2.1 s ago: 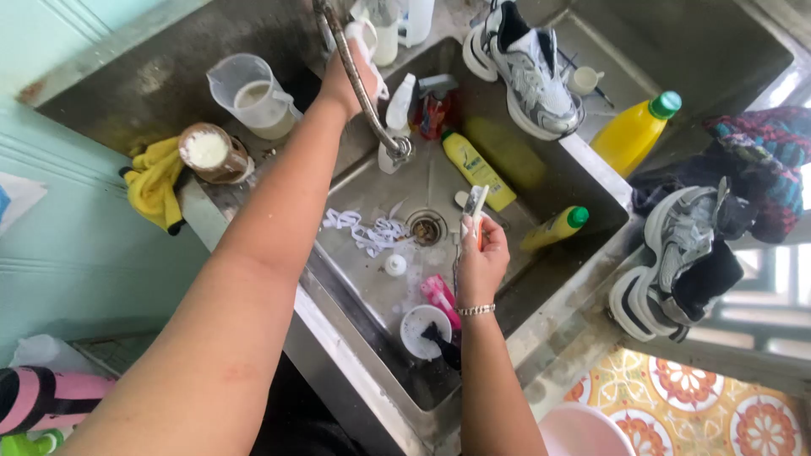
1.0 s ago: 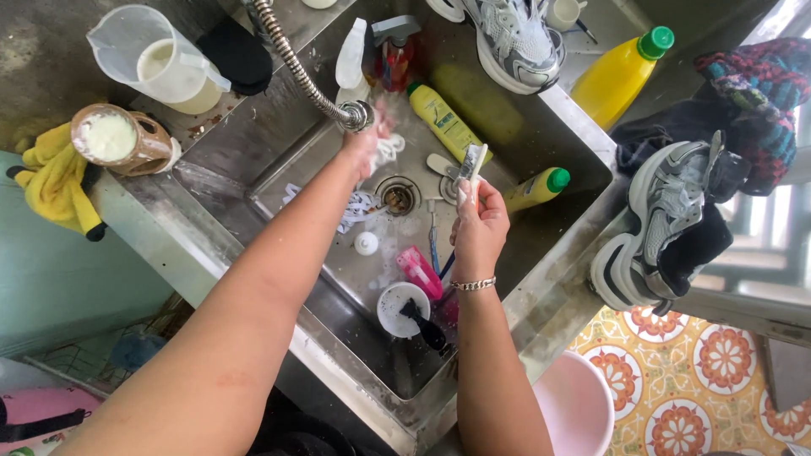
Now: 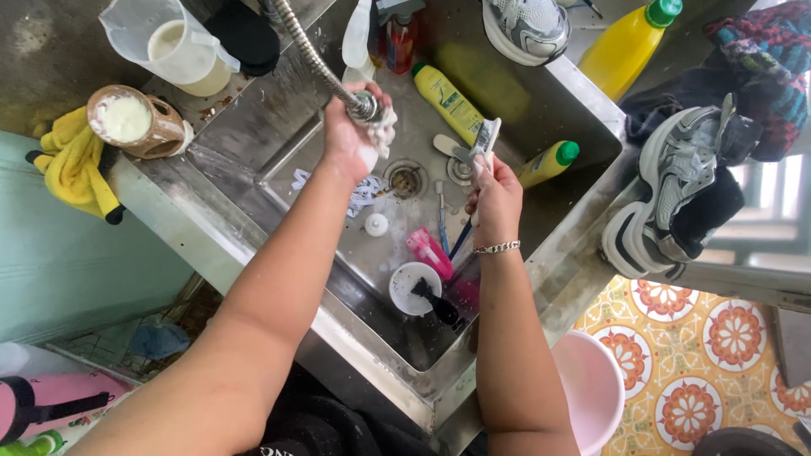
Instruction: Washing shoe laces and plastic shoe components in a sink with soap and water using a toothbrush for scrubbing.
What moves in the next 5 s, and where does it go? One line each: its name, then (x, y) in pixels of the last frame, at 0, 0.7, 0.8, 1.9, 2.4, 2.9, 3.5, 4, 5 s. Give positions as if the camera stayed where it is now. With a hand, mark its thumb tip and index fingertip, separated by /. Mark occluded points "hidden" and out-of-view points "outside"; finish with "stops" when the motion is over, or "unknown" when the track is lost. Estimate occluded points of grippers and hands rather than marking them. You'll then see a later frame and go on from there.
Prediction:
off-white soapy shoelace: (381, 130) hidden hidden (464, 162) (503, 155) (448, 165) (437, 180) (467, 170) (464, 173)
white and orange scrub brush: (484, 143) (475, 141) (486, 140) (524, 153) (566, 164) (554, 170) (531, 141) (487, 162) (480, 155)
flexible chrome faucet sprayer: (365, 106) (389, 144) (401, 143) (381, 124) stops
left hand: (353, 84)/(372, 91) (383, 111)/(401, 143) (394, 110)/(413, 147) (412, 115)/(453, 145) (438, 151)/(458, 172) (428, 127)/(469, 130) (417, 115)/(426, 168) (454, 140)/(484, 148) (449, 143)/(463, 146)
right hand: (478, 158)/(476, 160) (471, 160)/(469, 158) (481, 157)/(478, 159) (485, 155)/(492, 160) (514, 155)/(533, 162) (513, 163)/(521, 133) (505, 157)/(511, 162) (484, 176)/(488, 175) (482, 169)/(482, 166)

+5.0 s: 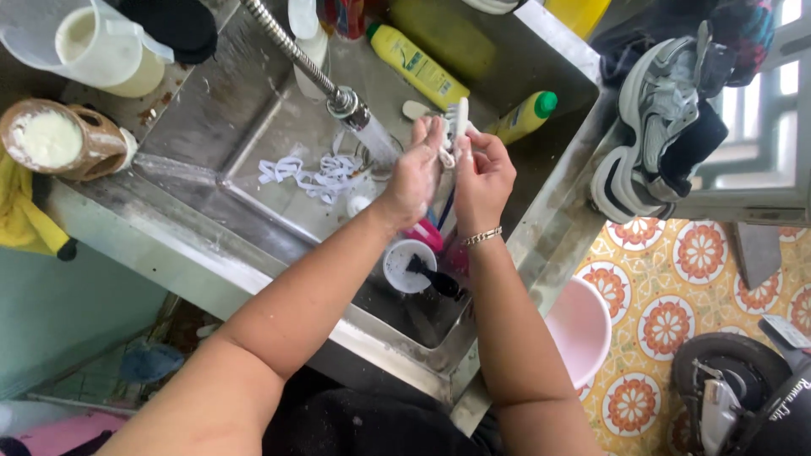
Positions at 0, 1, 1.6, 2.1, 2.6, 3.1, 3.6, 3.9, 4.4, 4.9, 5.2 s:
off-white soapy shoelace: (445, 148) (446, 152) (449, 147) (431, 144) (440, 142) (437, 148) (429, 130) (425, 139) (437, 151) (412, 129) (417, 130)
white and orange scrub brush: (459, 125) (461, 126) (458, 131) (436, 162) (449, 139) (447, 138) (433, 148) (429, 153) (454, 127) (415, 153) (421, 154)
left hand: (424, 117)/(439, 119) (435, 136)/(451, 130) (422, 124)/(442, 131) (411, 113)/(432, 133) (421, 141)/(433, 120) (411, 132)/(432, 121) (420, 115)/(431, 121) (419, 113)/(432, 121) (404, 133)/(426, 117) (373, 92)/(419, 111) (389, 104)/(431, 120)
right hand: (463, 141)/(462, 137) (464, 142)/(460, 142) (462, 150)/(456, 152) (437, 180)/(438, 178) (448, 161)/(447, 159) (450, 154)/(447, 154) (433, 170)/(434, 168) (429, 177)/(433, 172) (457, 141)/(455, 139) (417, 172)/(424, 164) (426, 167)/(431, 155)

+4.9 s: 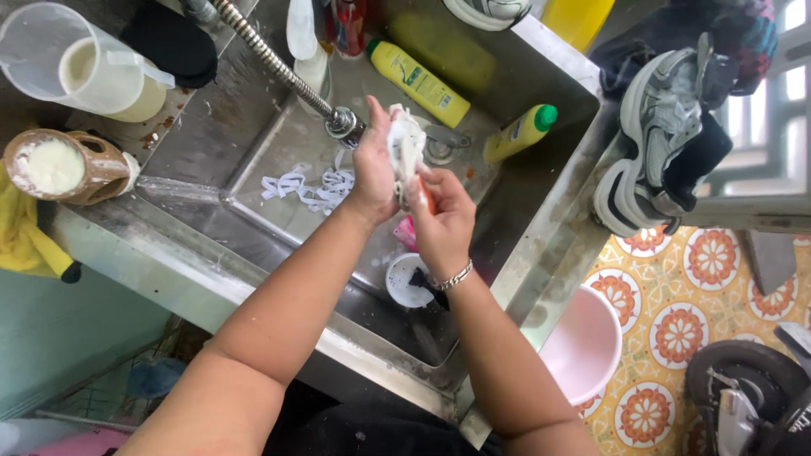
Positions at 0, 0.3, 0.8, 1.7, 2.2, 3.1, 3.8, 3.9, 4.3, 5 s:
off-white soapy shoelace: (405, 142) (411, 144) (425, 172) (431, 154) (420, 156) (393, 172) (422, 185) (424, 183) (432, 174) (446, 173)
white and orange scrub brush: (411, 165) (416, 166) (442, 137) (447, 141) (425, 178) (371, 189) stops
left hand: (365, 106)/(412, 124) (382, 118)/(424, 133) (395, 134)/(444, 138) (408, 141)/(428, 126) (405, 133)/(427, 129) (384, 144)/(386, 153) (396, 127)/(413, 161) (420, 141)/(447, 169) (398, 153)/(408, 166) (378, 150)/(449, 159)
right hand: (412, 185)/(419, 177) (421, 180)/(426, 168) (443, 154)/(445, 148) (449, 163)/(449, 165) (422, 194)/(425, 187) (457, 156)/(468, 141) (434, 153)/(410, 150) (447, 144)/(421, 149) (449, 144)/(439, 162) (447, 176)/(438, 159)

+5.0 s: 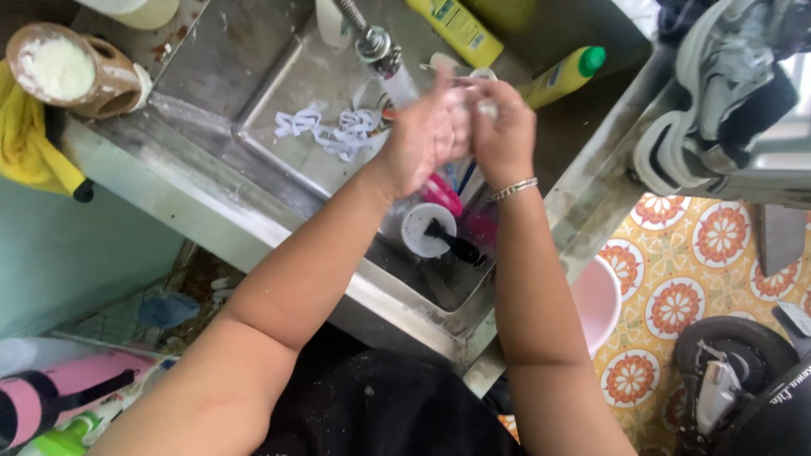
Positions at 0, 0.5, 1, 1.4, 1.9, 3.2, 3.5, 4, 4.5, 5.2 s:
off-white soapy shoelace: (479, 101) (477, 155) (474, 214) (462, 161) (425, 192) (442, 142) hidden hidden hidden hidden
left hand: (413, 61)/(486, 81) (383, 54)/(455, 43) (448, 76)/(486, 65) (441, 101)/(501, 113) (430, 114)/(500, 110) (436, 134)/(488, 139) (425, 123)/(490, 129) (458, 122)/(505, 125) (424, 103)/(497, 102) (461, 130)/(495, 123)
right hand: (479, 105)/(472, 84) (425, 241)/(419, 228) (466, 225)/(460, 218) (464, 186)/(482, 173) (412, 176)/(432, 122) (436, 131)/(447, 70) (403, 158)/(408, 104) (458, 128)/(491, 67) (450, 148)/(477, 91) (467, 145)/(489, 94)

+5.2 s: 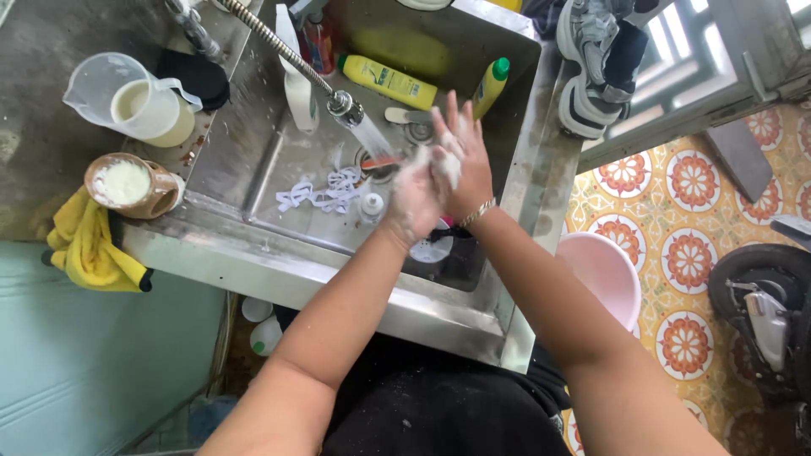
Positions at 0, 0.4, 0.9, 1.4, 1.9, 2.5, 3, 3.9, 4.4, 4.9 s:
off-white soapy shoelace: hidden hidden (421, 206) (434, 169) (447, 135) (435, 133) (410, 135) (412, 117) (410, 131) (415, 121)
flexible chrome faucet sprayer: (345, 108) (345, 108) (345, 108) (345, 108) (345, 108) (355, 91) (377, 40) (361, 45) stops
left hand: (428, 149)/(452, 137) (428, 141)/(463, 131) (397, 133)/(443, 115) (419, 159)/(446, 144) (366, 119)/(364, 110) (303, 102)/(332, 100) (344, 64)/(399, 59) (339, 66)/(388, 56) stops
right hand: (434, 151)/(436, 109) (444, 148)/(440, 110) (407, 191)/(395, 158) (421, 147)/(411, 111) (458, 100)/(441, 133) (442, 109)/(428, 106) (398, 123)/(391, 125) (412, 106)/(411, 114) (411, 115)/(399, 98) (427, 98)/(402, 95)

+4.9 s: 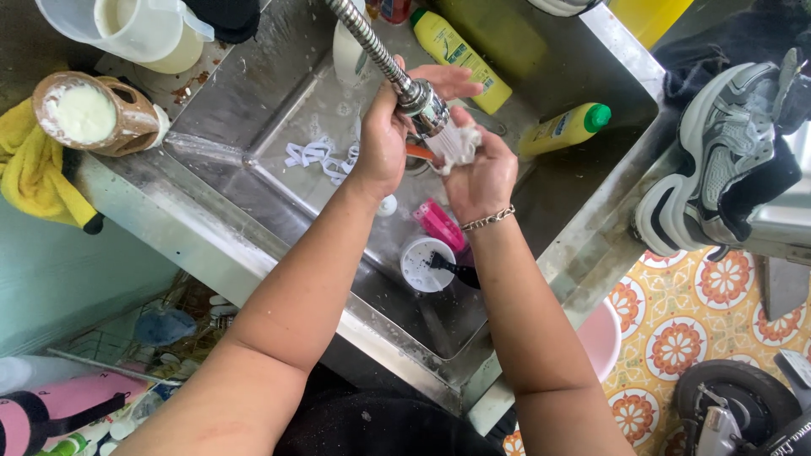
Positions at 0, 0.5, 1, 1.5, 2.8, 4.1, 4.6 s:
off-white soapy shoelace: (461, 144) (451, 163) (454, 149) (467, 134) (449, 146) hidden (456, 137)
right hand: (487, 125)/(459, 107) (490, 101)/(443, 120) (467, 105)/(447, 139) (468, 111)/(452, 107) (475, 129)/(448, 146) (479, 115)/(462, 151) (456, 114)/(437, 142)

